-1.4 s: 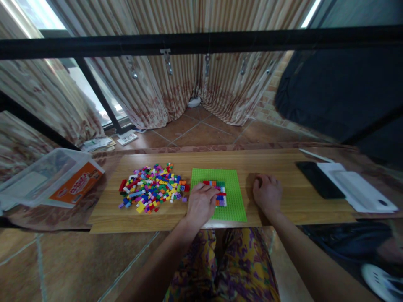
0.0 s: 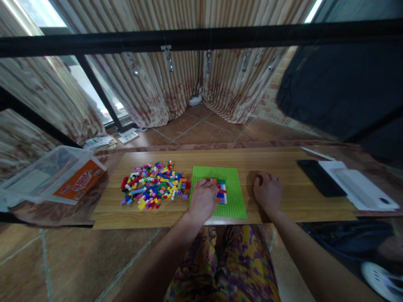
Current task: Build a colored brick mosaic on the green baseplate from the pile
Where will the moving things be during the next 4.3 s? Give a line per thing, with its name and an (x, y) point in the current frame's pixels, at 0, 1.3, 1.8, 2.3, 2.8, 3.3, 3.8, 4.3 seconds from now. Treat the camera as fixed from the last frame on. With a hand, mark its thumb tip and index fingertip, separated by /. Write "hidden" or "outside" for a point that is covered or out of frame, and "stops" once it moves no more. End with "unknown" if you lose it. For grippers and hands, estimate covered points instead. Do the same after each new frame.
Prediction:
left hand: (216, 192)/(218, 197) (219, 197)/(218, 194) (227, 205)/(225, 191) (225, 206)/(226, 193) (210, 216)/(211, 200) (185, 198)/(188, 197) (186, 202)/(189, 204) (176, 199)/(181, 198)

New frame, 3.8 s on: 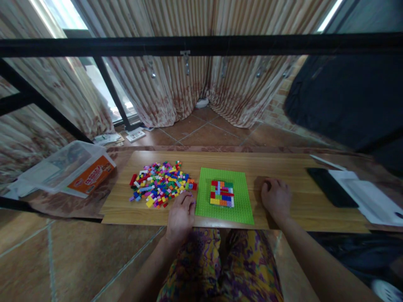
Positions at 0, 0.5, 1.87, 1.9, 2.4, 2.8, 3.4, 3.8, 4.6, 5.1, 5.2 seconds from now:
lime green brick: hidden hidden (199, 185) (201, 185) (219, 188) (218, 190) hidden hidden hidden hidden hidden
left hand: (193, 203)/(196, 204) (183, 199)/(188, 198) (199, 189)/(201, 181) (201, 189)/(203, 182) (220, 192)/(222, 185) (223, 191)/(225, 184) (221, 192)/(224, 184) (219, 195)/(221, 183) (224, 201)/(224, 186) stops

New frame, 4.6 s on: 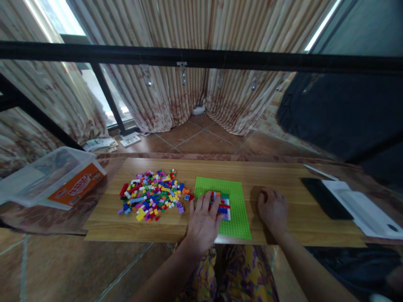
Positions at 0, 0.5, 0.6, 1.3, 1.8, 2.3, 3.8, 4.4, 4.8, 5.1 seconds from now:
small orange brick: (186, 191) (186, 191) (186, 191) (186, 191) (186, 191) hidden (222, 200) stops
left hand: (221, 214)/(220, 198) (221, 212)/(219, 197) (221, 213)/(219, 197) (222, 220)/(220, 202) (216, 215)/(216, 200) (185, 191)/(189, 192) (221, 204)/(226, 196) stops

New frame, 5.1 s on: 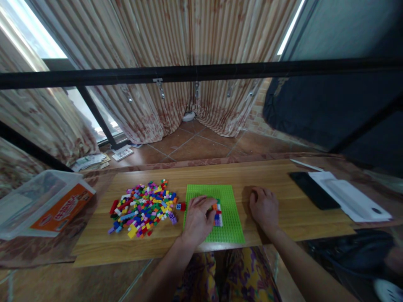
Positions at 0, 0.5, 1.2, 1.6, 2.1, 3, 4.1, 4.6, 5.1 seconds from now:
left hand: (213, 211)/(219, 203) (219, 224)/(219, 207) (221, 223)/(217, 207) (219, 226)/(215, 207) (214, 225)/(213, 209) (219, 224)/(219, 208) (165, 254)/(172, 240) (153, 224)/(144, 209) (160, 218)/(150, 205)
right hand: (254, 194)/(253, 190) (254, 194)/(254, 191) (255, 194)/(254, 191) (255, 194)/(254, 191) (255, 194)/(254, 191) (254, 195)/(254, 192) (230, 208)/(227, 202) (181, 220)/(175, 213) (181, 211)/(177, 207)

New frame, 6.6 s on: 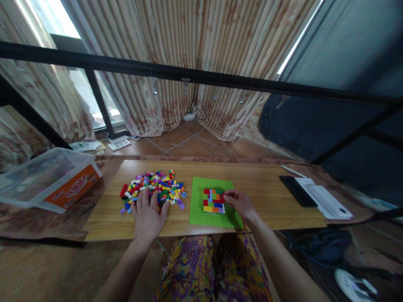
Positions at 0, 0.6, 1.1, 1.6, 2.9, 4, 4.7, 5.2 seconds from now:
small lavender brick: (182, 206) (182, 206) (182, 206) (182, 206) (182, 206) (182, 206) (187, 210) (221, 208)
right hand: (222, 196)/(225, 195) (220, 197)/(223, 196) (223, 198)/(224, 196) (221, 199)/(223, 196) (217, 191)/(221, 192) (206, 193)/(207, 187) (186, 211)/(183, 204) (220, 211)/(219, 205)

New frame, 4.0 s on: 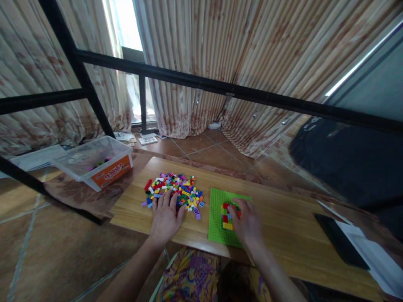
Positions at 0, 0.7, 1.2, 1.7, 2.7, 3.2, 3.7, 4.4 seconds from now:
small lavender brick: (198, 216) (204, 221) (240, 230) (246, 225) (242, 223) stops
right hand: (227, 209)/(228, 203) (203, 223)/(200, 214) (239, 233)/(238, 227) (246, 226)/(247, 223) (244, 221)/(245, 221) (244, 222)/(244, 221) (249, 217)/(246, 218) (245, 217)/(242, 218)

